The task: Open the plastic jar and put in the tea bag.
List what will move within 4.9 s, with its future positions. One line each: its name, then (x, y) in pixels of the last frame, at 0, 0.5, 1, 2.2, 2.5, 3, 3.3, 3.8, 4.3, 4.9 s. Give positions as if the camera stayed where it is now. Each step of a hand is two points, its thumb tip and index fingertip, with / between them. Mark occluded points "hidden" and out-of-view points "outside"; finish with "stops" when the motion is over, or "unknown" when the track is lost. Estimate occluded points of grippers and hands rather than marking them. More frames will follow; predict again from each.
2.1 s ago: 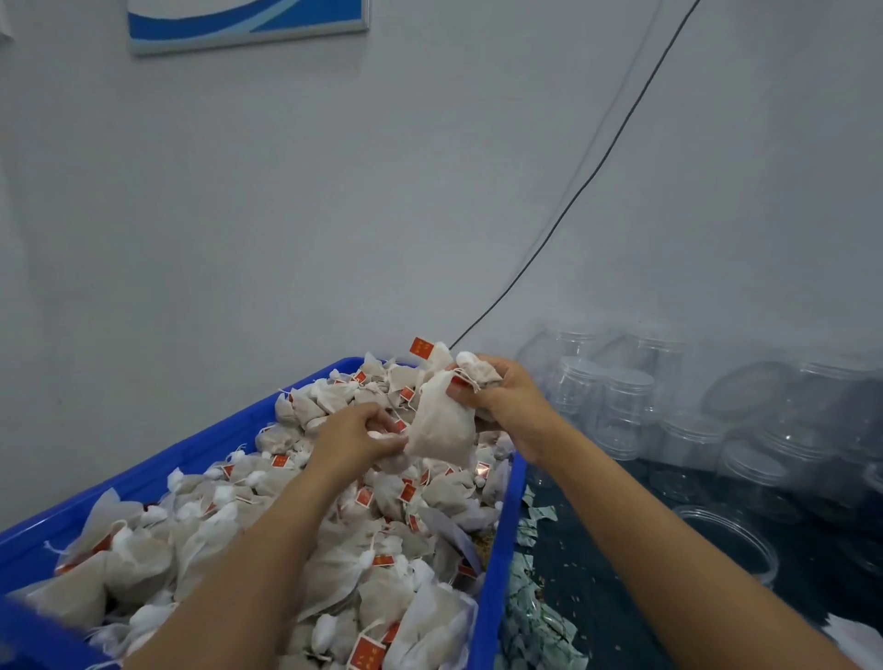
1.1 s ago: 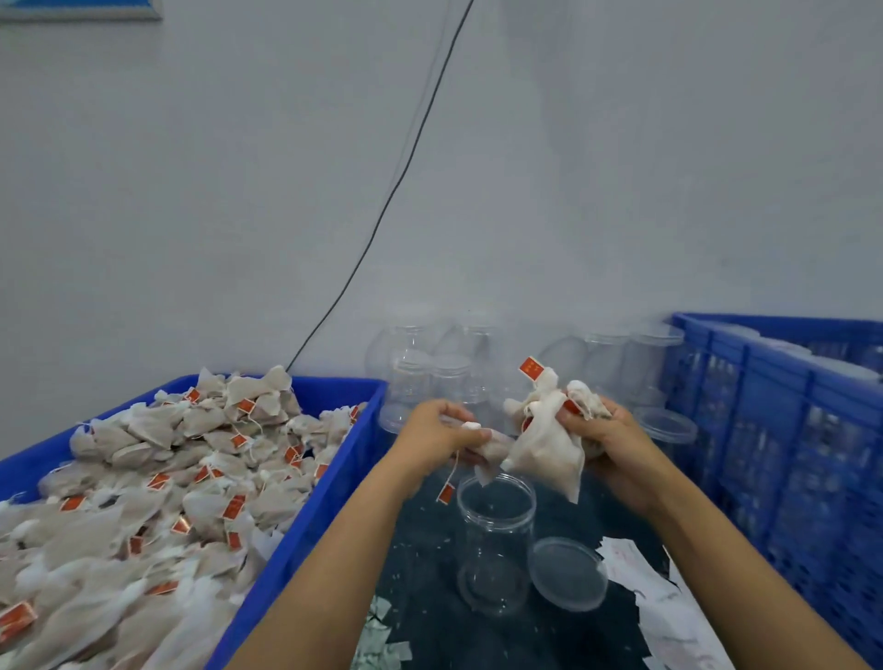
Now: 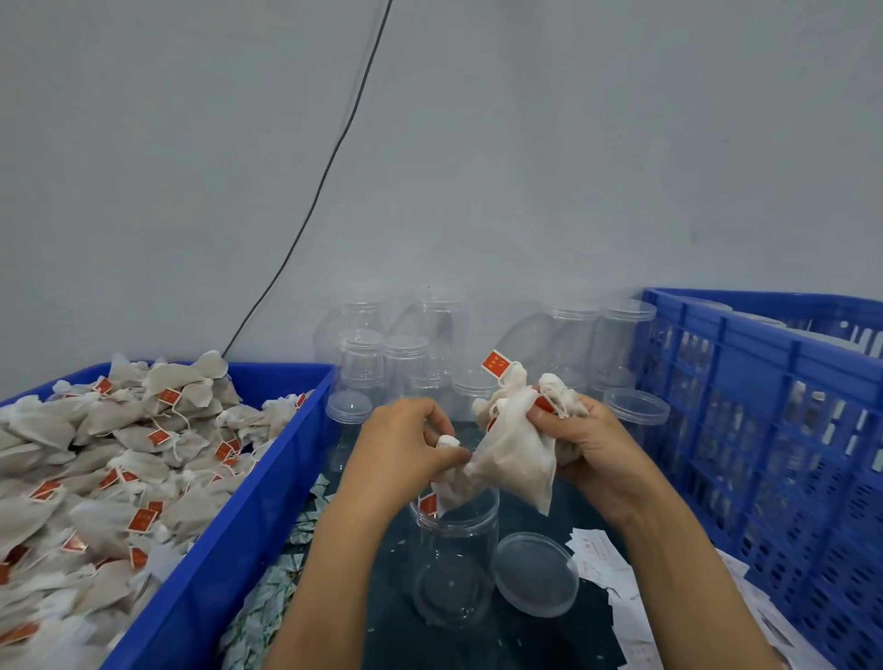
bunch of white tea bags: (523, 437) (518, 446) (497, 461) (525, 419) (517, 419) (514, 427) (516, 426) (474, 463) (450, 506) (449, 545)
white tea bag with red tag: (455, 479) (449, 586) stops
white tea bag with red tag: hidden hidden hidden hidden hidden (462, 427) (448, 485) (435, 509) hidden hidden
left hand: (468, 448)/(451, 434) (445, 418)/(455, 416) (462, 411)/(453, 426) (473, 489)/(444, 497) (451, 487)/(460, 494) (476, 437)/(464, 418) (459, 469)/(441, 453) (430, 451)/(440, 459) (367, 422)/(377, 431) (299, 569)/(348, 551)
right hand: (526, 410)/(515, 401) (520, 419)/(507, 410) (493, 428)/(483, 424) (504, 407)/(509, 407) (500, 410)/(503, 409) (484, 414)/(479, 416) (496, 403)/(481, 421) (474, 429)/(476, 420) (451, 474)/(432, 470) (459, 489)/(422, 501)

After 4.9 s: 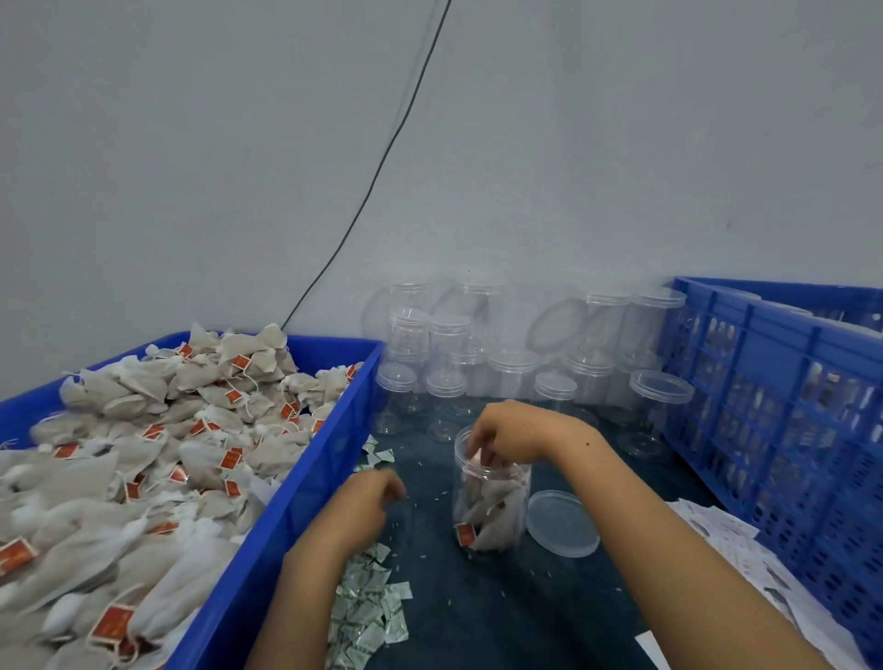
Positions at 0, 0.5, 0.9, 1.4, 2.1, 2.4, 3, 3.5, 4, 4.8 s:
small green sachet: hidden hidden (430, 451) (492, 464) (491, 460) (491, 461) (489, 459) (490, 459) (488, 459) (481, 455)
white printed paper slip: hidden hidden (618, 513) (613, 509) (608, 509) (609, 512) (609, 512) (610, 509) (617, 499) (482, 495)
left hand: (364, 503)/(402, 494) (367, 548)/(393, 528) (428, 457)/(428, 445) (499, 430)/(493, 421) (498, 485)/(471, 448) (506, 496)/(474, 454) (515, 512)/(471, 452) (515, 511)/(474, 455) (521, 530)/(469, 453) (532, 528)/(479, 449)
right hand: (500, 445)/(467, 455) (588, 447)/(567, 438) (650, 488)/(625, 474) (603, 512)/(610, 485) (599, 503)/(608, 498) (610, 501)/(612, 509) (602, 505)/(614, 508) (613, 513)/(607, 489) (624, 486)/(626, 499) (518, 456)/(495, 477)

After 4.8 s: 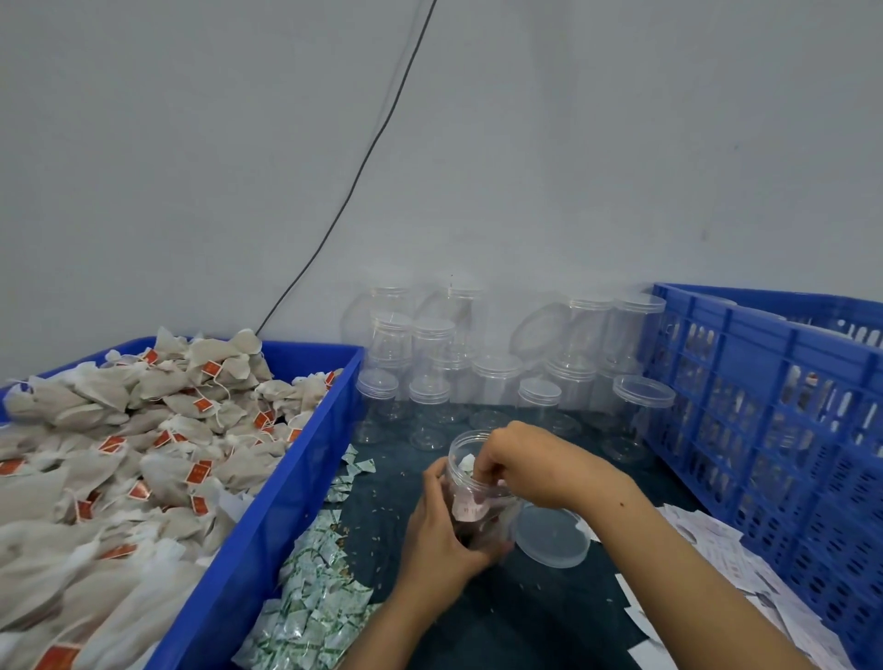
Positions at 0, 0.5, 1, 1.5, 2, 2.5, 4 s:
clear plastic jar: (479, 493) (481, 492) (493, 490) (508, 507) (495, 493) (488, 500) (482, 488)
clear round jar lid: (552, 536) (544, 529) (568, 492) (547, 481) (560, 475) (544, 476) (538, 464)
bunch of white tea bags: (481, 510) (483, 499) (491, 498) (507, 507) (493, 491) (490, 507) (486, 498)
small green sachet: (468, 463) (476, 469) (500, 475) hidden hidden hidden hidden
white printed paper slip: (469, 506) (470, 526) (474, 524) (495, 533) (482, 505) (476, 498) (471, 495)
left hand: (521, 539)/(465, 457) (513, 546)/(460, 465) (515, 551)/(477, 449) (518, 556)/(508, 449) (498, 502)/(466, 452) (481, 474)/(493, 501) (471, 477)/(473, 475)
right hand: (506, 464)/(482, 486) (526, 555)/(541, 479) (547, 543)/(563, 424) (513, 482)/(525, 420) (538, 459)/(545, 418) (537, 468)/(525, 414) (527, 443)/(528, 414)

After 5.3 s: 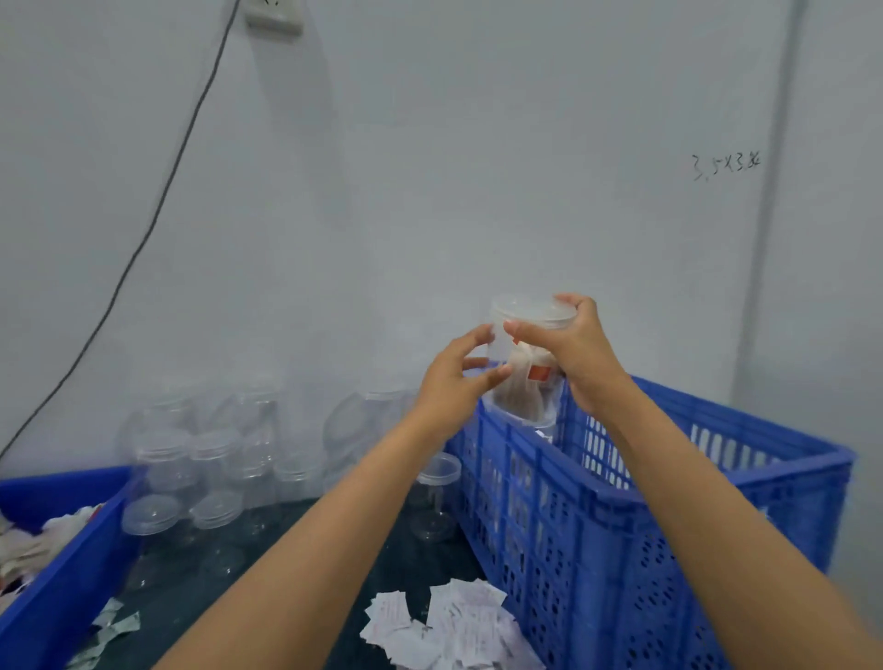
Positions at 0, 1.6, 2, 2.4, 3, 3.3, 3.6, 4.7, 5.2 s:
clear plastic jar: (528, 363) hidden (532, 435) stops
clear round jar lid: (533, 309) hidden (531, 410) stops
clear plastic jar: (436, 501) (436, 501) (436, 501) (436, 501) (433, 497) (433, 495) (404, 495) (238, 646) (211, 643)
clear round jar lid: (439, 468) (439, 468) (439, 468) (439, 468) (434, 466) (434, 467) (408, 459) (265, 577) (320, 569)
left hand: (508, 364)/(492, 324) (548, 435)/(543, 448) (441, 406)/(469, 393) (303, 503)/(313, 485) (399, 510)/(405, 477) (441, 506)/(427, 477) (428, 503)/(396, 466) (266, 659)/(253, 579) (239, 666)/(204, 590)
right hand: (504, 325)/(550, 298) (571, 483)/(569, 483) (486, 363)/(476, 365) (377, 472)/(365, 464) (435, 494)/(454, 457) (430, 508)/(457, 459) (377, 465)/(416, 448) (224, 590)/(253, 555) (327, 539)/(305, 550)

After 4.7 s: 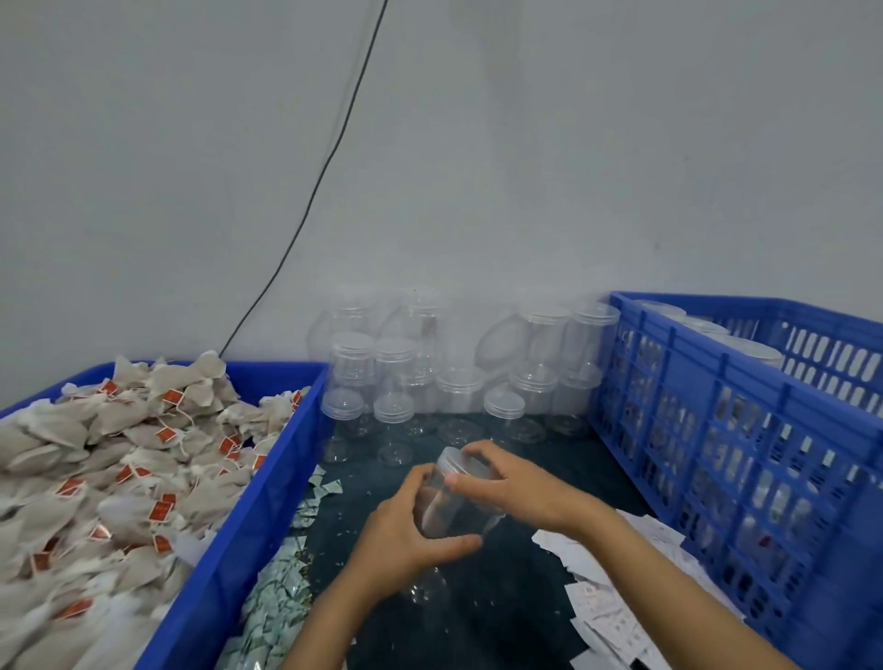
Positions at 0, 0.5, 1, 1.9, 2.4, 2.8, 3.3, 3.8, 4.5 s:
clear plastic jar: (446, 525) (419, 517) stops
clear round jar lid: (469, 471) (510, 475) (497, 530) stops
bunch of white tea bags: hidden hidden hidden hidden hidden hidden (190, 479) (204, 437) (242, 417)
left hand: (481, 541)/(454, 471) (450, 541)/(409, 473) (459, 556)/(406, 482) (269, 425)/(282, 414) (144, 547)/(148, 502) (122, 496)/(121, 486) (126, 501)/(122, 478) (188, 509)/(189, 499) (183, 461)/(188, 435)
right hand: (441, 475)/(449, 451) (519, 449)/(488, 455) (511, 534)/(503, 532) (328, 415)/(301, 400) (230, 433)/(200, 428) (204, 518)/(183, 492) (210, 501)/(196, 476) (206, 462)/(196, 438) (242, 426)/(246, 402)

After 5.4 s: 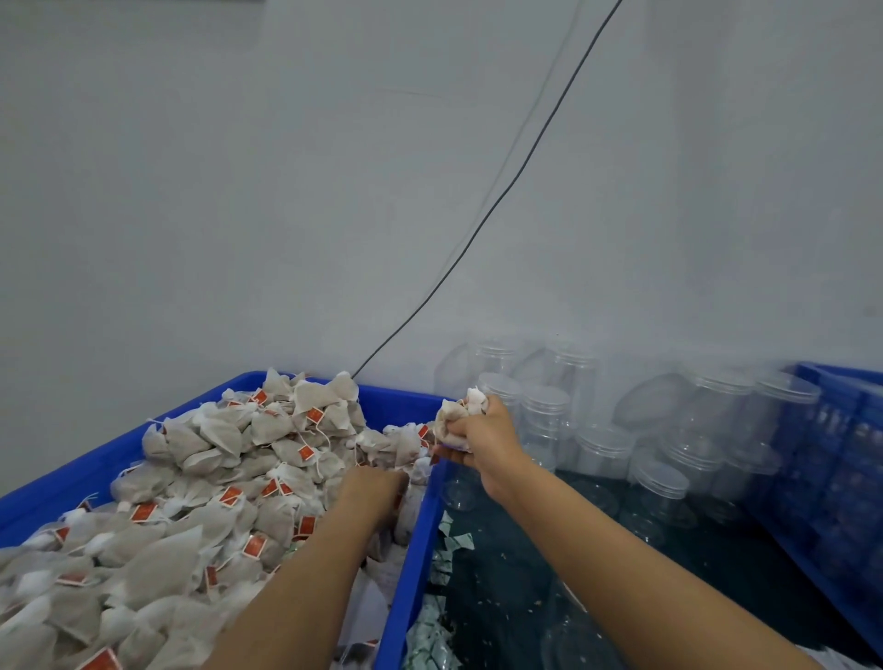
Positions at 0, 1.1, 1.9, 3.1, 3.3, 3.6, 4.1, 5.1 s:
bunch of white tea bags: (459, 421) (739, 518) (753, 552) (719, 632) (724, 633) (727, 635) (731, 636) (680, 522)
few white tea bags with red tags: hidden (370, 485) (297, 471) (567, 550) (587, 537) (593, 628) stops
left hand: (392, 505)/(396, 480) (396, 371)/(368, 384) (317, 408)/(298, 417) (640, 521)/(613, 523) (653, 489)/(611, 490) (661, 516)/(618, 522) (615, 554)/(619, 529) (612, 527)/(612, 504)
right hand: (449, 425)/(455, 400) (730, 525)/(708, 503) (737, 548)/(724, 526) (703, 628)/(698, 601) (709, 627)/(704, 602) (711, 628)/(715, 610) (716, 627)/(717, 606) (684, 522)/(647, 495)

